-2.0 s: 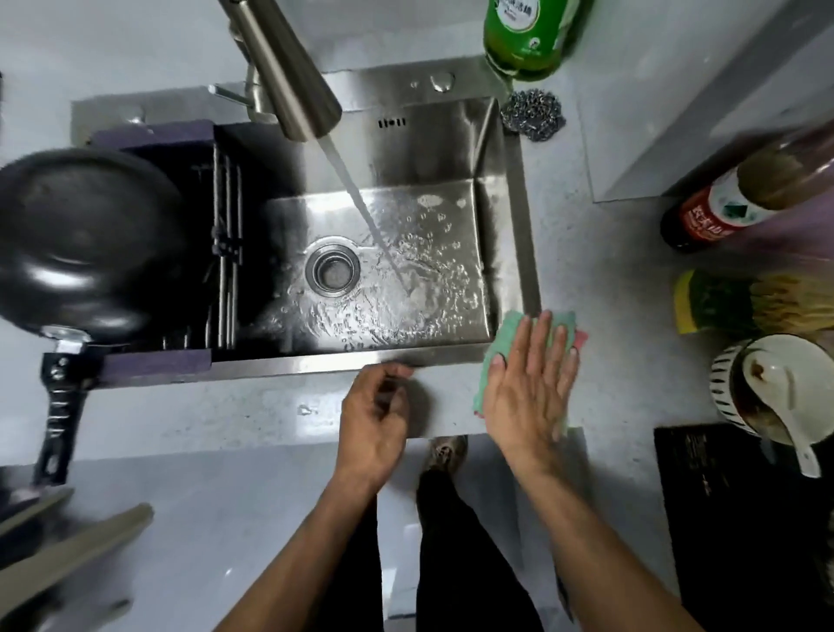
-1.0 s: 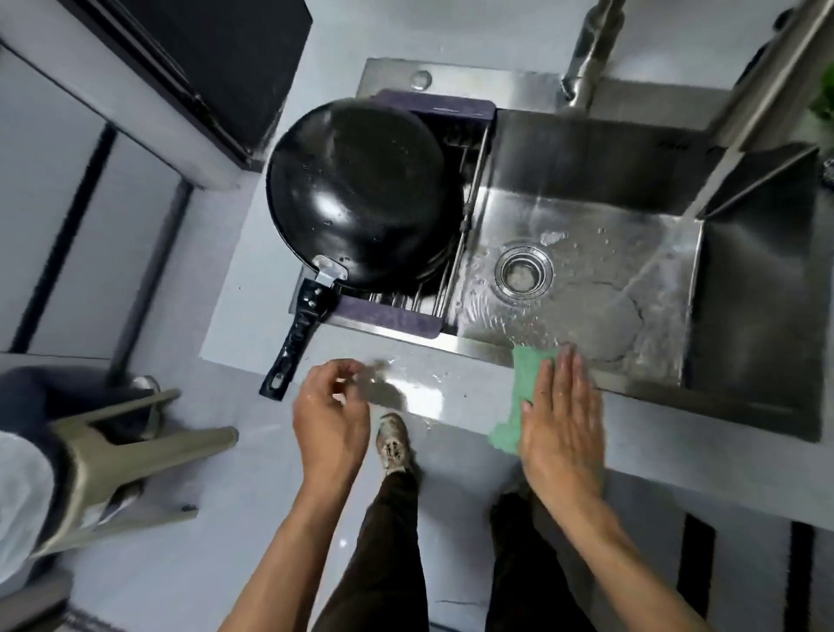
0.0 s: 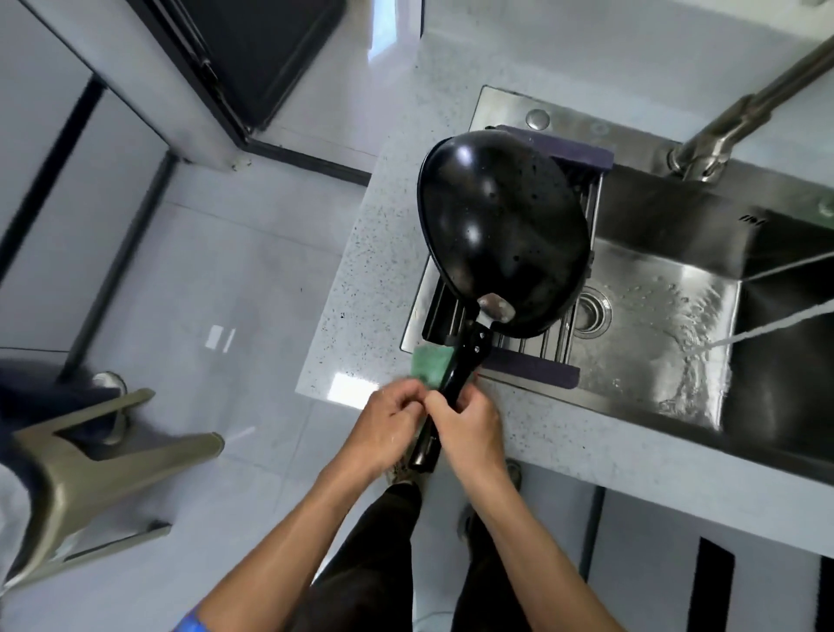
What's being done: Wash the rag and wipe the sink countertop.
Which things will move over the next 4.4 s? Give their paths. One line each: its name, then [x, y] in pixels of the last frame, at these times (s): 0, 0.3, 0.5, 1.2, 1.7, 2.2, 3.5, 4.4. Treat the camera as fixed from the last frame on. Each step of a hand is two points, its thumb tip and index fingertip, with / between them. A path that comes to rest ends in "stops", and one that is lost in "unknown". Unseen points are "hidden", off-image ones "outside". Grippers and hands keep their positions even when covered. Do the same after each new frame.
green and pink rag: [431, 365] [412, 359] [361, 348] [350, 323] [364, 264] [377, 187] [528, 66] [607, 108]
black wok: [503, 237] [498, 241] [495, 243] [480, 234] stops
left hand: [416, 407]/[434, 411] [410, 383]/[395, 366] [383, 386]/[381, 356] [387, 345]/[379, 330] [397, 296]/[389, 274] [377, 223]/[383, 198] [426, 146]/[441, 76] [505, 138]/[516, 105]
right hand: [427, 389]/[430, 397] [429, 400]/[452, 393] [426, 393]/[450, 394] [542, 353]/[539, 361] [505, 241]/[492, 226] [387, 176]/[368, 187] [515, 97]/[513, 57] [593, 121]/[608, 92]

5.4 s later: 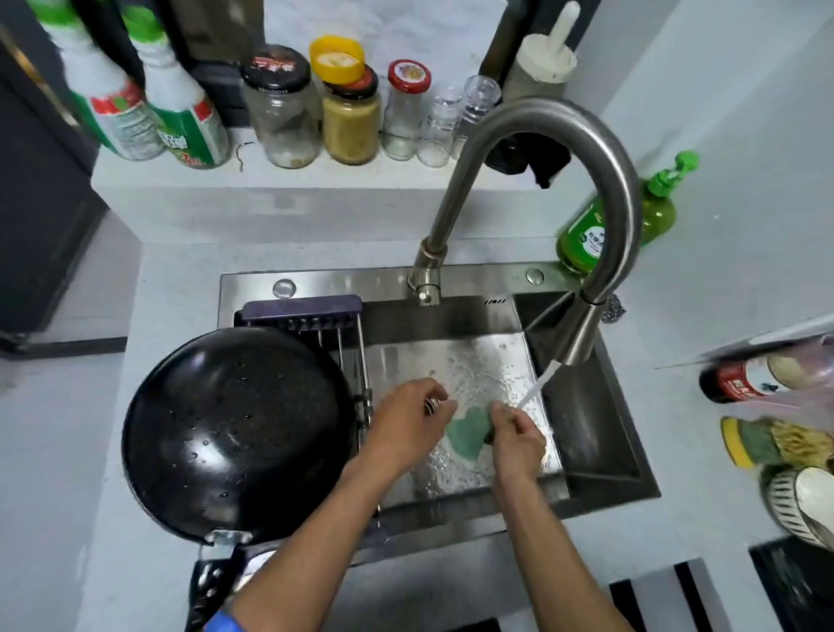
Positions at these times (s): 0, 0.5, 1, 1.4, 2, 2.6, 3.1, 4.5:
green and pink rag: [469, 433] [529, 405] [546, 411] [528, 414] hidden hidden hidden [656, 388]
steel gooseneck faucet with spray head: [606, 176] [606, 176] [606, 176] [597, 201] [559, 320] stops
left hand: [454, 401]/[450, 405] [534, 390]/[542, 385] [548, 380]/[549, 385] [583, 362]/[542, 327] [464, 410]/[479, 403] [458, 408]/[473, 413] [442, 427]/[473, 418] [642, 378]/[645, 368]
right hand: [492, 407]/[489, 412] [529, 375]/[540, 380] [533, 381]/[527, 390] [532, 371]/[526, 388] [459, 397]/[461, 389] [468, 413]/[463, 410] [474, 405]/[474, 408] [661, 345]/[655, 354]

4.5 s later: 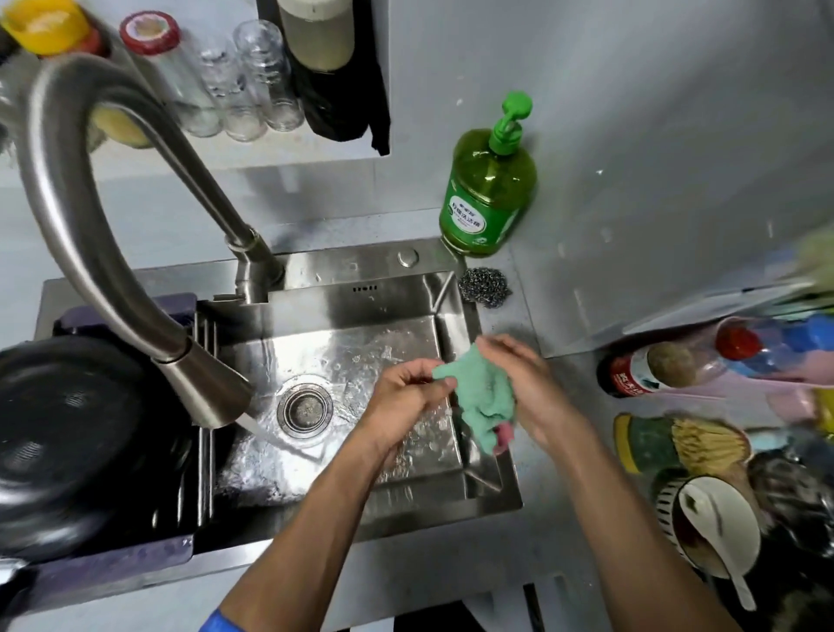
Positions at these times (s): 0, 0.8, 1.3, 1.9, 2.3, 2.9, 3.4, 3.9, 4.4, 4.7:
green and pink rag: [480, 395] [509, 392] [481, 373] [488, 356] [481, 361] [497, 351] [484, 287] [487, 286] [472, 278] [447, 270]
green dish soap pump bottle: [487, 189] [487, 189] [487, 189] [487, 189] [487, 189] [487, 189] [487, 189] [494, 183] [388, 336] [395, 340]
steel wool scrubber: [483, 285] [483, 285] [483, 285] [483, 285] [487, 291] [574, 401] stops
left hand: [455, 386]/[455, 374] [476, 357]/[466, 337] [477, 386]/[450, 341] [461, 353]/[448, 339] [444, 405]/[447, 402] [450, 291]/[456, 289] [440, 278]/[441, 265] [503, 152]/[482, 134] [402, 340]/[380, 320] [395, 355]/[383, 319]
right hand: [475, 346]/[474, 356] [527, 390]/[519, 383] [518, 369]/[504, 361] [520, 336]/[521, 330] [497, 303]/[497, 287] [496, 389]/[499, 358] [481, 329]/[476, 300] [484, 319]/[473, 273] [458, 306]/[466, 273] [450, 276]/[443, 254]

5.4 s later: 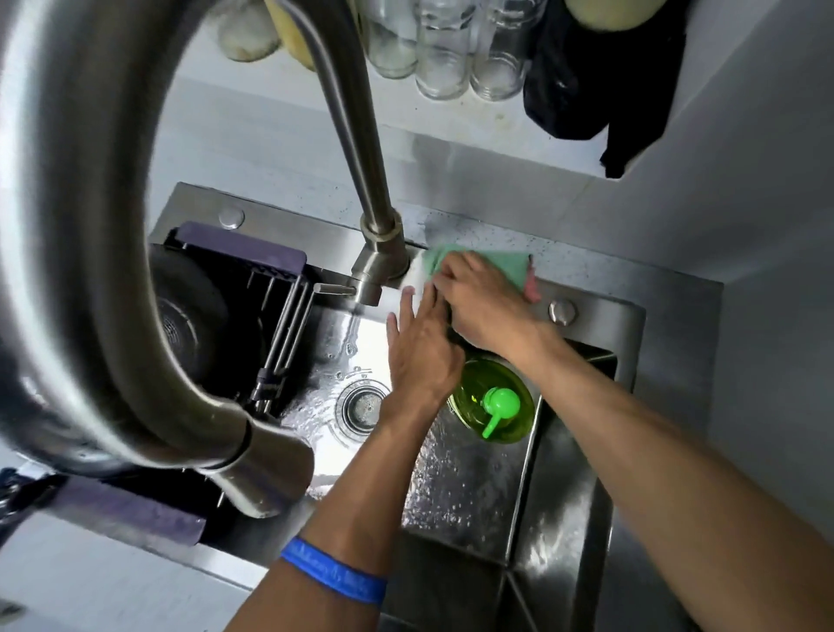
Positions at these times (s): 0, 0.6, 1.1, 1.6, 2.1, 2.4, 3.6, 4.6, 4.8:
green and pink rag: [485, 271] [525, 263] [624, 294] [663, 349] [617, 515] [620, 521] [490, 516] [322, 491] [351, 484]
green dish soap pump bottle: [494, 399] [494, 399] [494, 399] [496, 403] [520, 396] [691, 322] [742, 287] stops
steel wool scrubber: [709, 607] [709, 607] [709, 607] [709, 607] [709, 607] [709, 607] [647, 475] [663, 407] [663, 407]
left hand: [445, 351]/[440, 286] [464, 349]/[445, 290] [467, 349]/[447, 296] [488, 434]/[500, 380] [543, 410]/[549, 373] [784, 323]/[794, 291] [485, 523]/[488, 505] [332, 499]/[339, 485] [339, 483]/[351, 445]
right hand: [457, 290]/[434, 274] [494, 273]/[504, 234] [593, 293]/[609, 258] [627, 360]/[665, 328] [573, 545]/[593, 484] [580, 555]/[599, 489] [631, 494]/[651, 452] [364, 503]/[409, 433] [387, 462]/[363, 462]

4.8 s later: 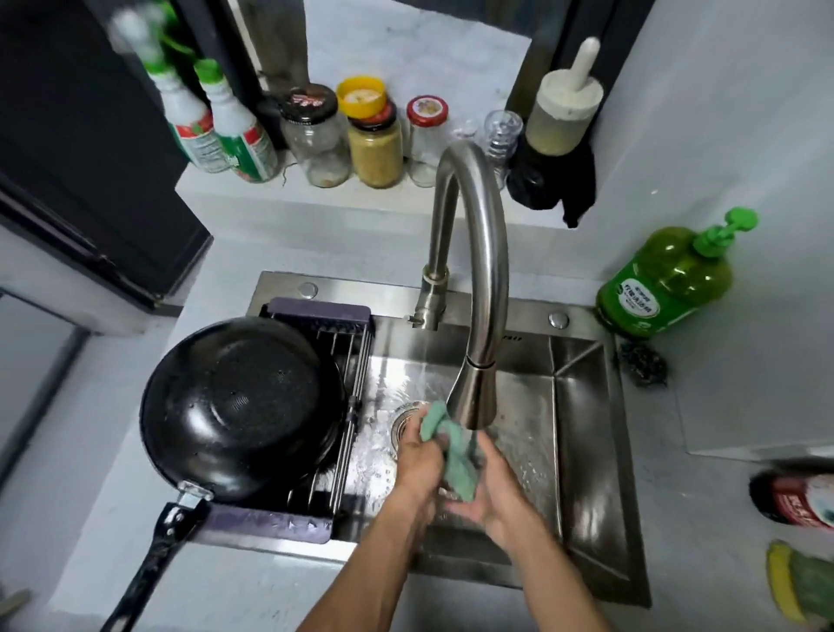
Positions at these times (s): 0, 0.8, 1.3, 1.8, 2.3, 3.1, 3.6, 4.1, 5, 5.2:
green and pink rag: [452, 450] [454, 440] [455, 433] [460, 430] [469, 444] [456, 439] hidden hidden [452, 463] [460, 460]
left hand: [445, 448]/[451, 416] [466, 432]/[468, 416] [445, 431]/[458, 430] [447, 430]/[463, 433] [454, 428]/[465, 423] [457, 406]/[463, 429] [450, 415]/[473, 414] [469, 425]/[478, 441] [429, 432]/[457, 436] [440, 425]/[466, 446]
right hand: [474, 428]/[452, 439] [449, 414]/[445, 412] [454, 435]/[448, 436] [458, 421]/[460, 423] [490, 415]/[468, 422] [459, 421]/[451, 426] [458, 403]/[467, 399] [455, 409]/[451, 423] [438, 437]/[443, 431] [450, 430]/[451, 432]

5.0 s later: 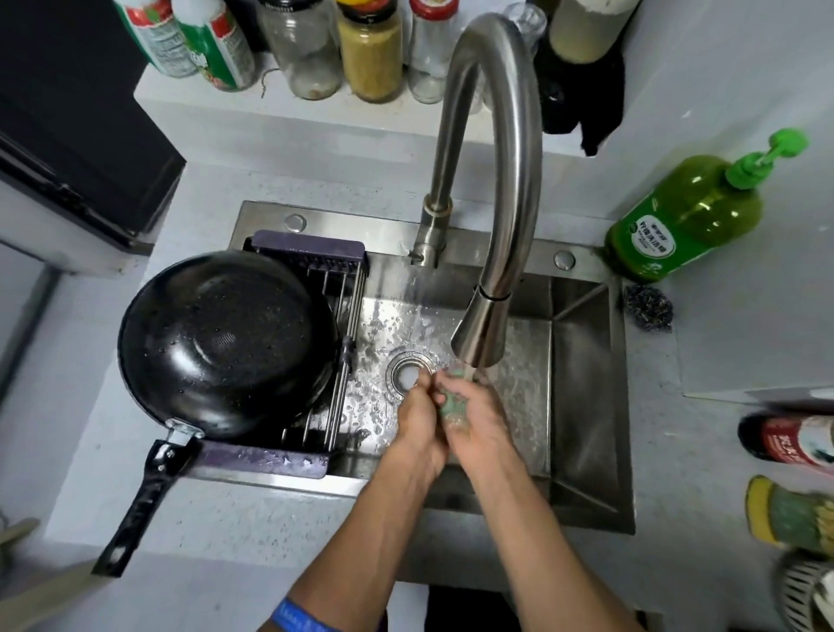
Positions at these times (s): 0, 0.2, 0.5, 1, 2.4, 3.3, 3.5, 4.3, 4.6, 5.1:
green and pink rag: [452, 404] [460, 400] [478, 380] hidden [609, 358] [651, 387] [620, 416] [651, 364] stops
steel gooseneck faucet with spray head: [516, 156] [516, 156] [516, 156] [516, 156] [516, 156] [516, 156] [516, 156] [516, 156] [509, 168] [525, 170]
left hand: [429, 373]/[457, 377] [441, 366]/[467, 387] [444, 355]/[477, 376] [489, 417]/[507, 427] [657, 322]/[652, 326] [648, 352]/[673, 344] [622, 367]/[636, 362] [489, 455]/[495, 445] [404, 439]/[411, 432] [350, 470]/[358, 451]
right hand: [438, 378]/[443, 372] [450, 372]/[452, 374] [454, 371]/[459, 363] [524, 371]/[527, 398] [669, 382]/[656, 379] [710, 430]/[721, 406] [704, 442]/[694, 443] [592, 359]/[592, 339] [454, 287]/[490, 309] [420, 290]/[422, 295]

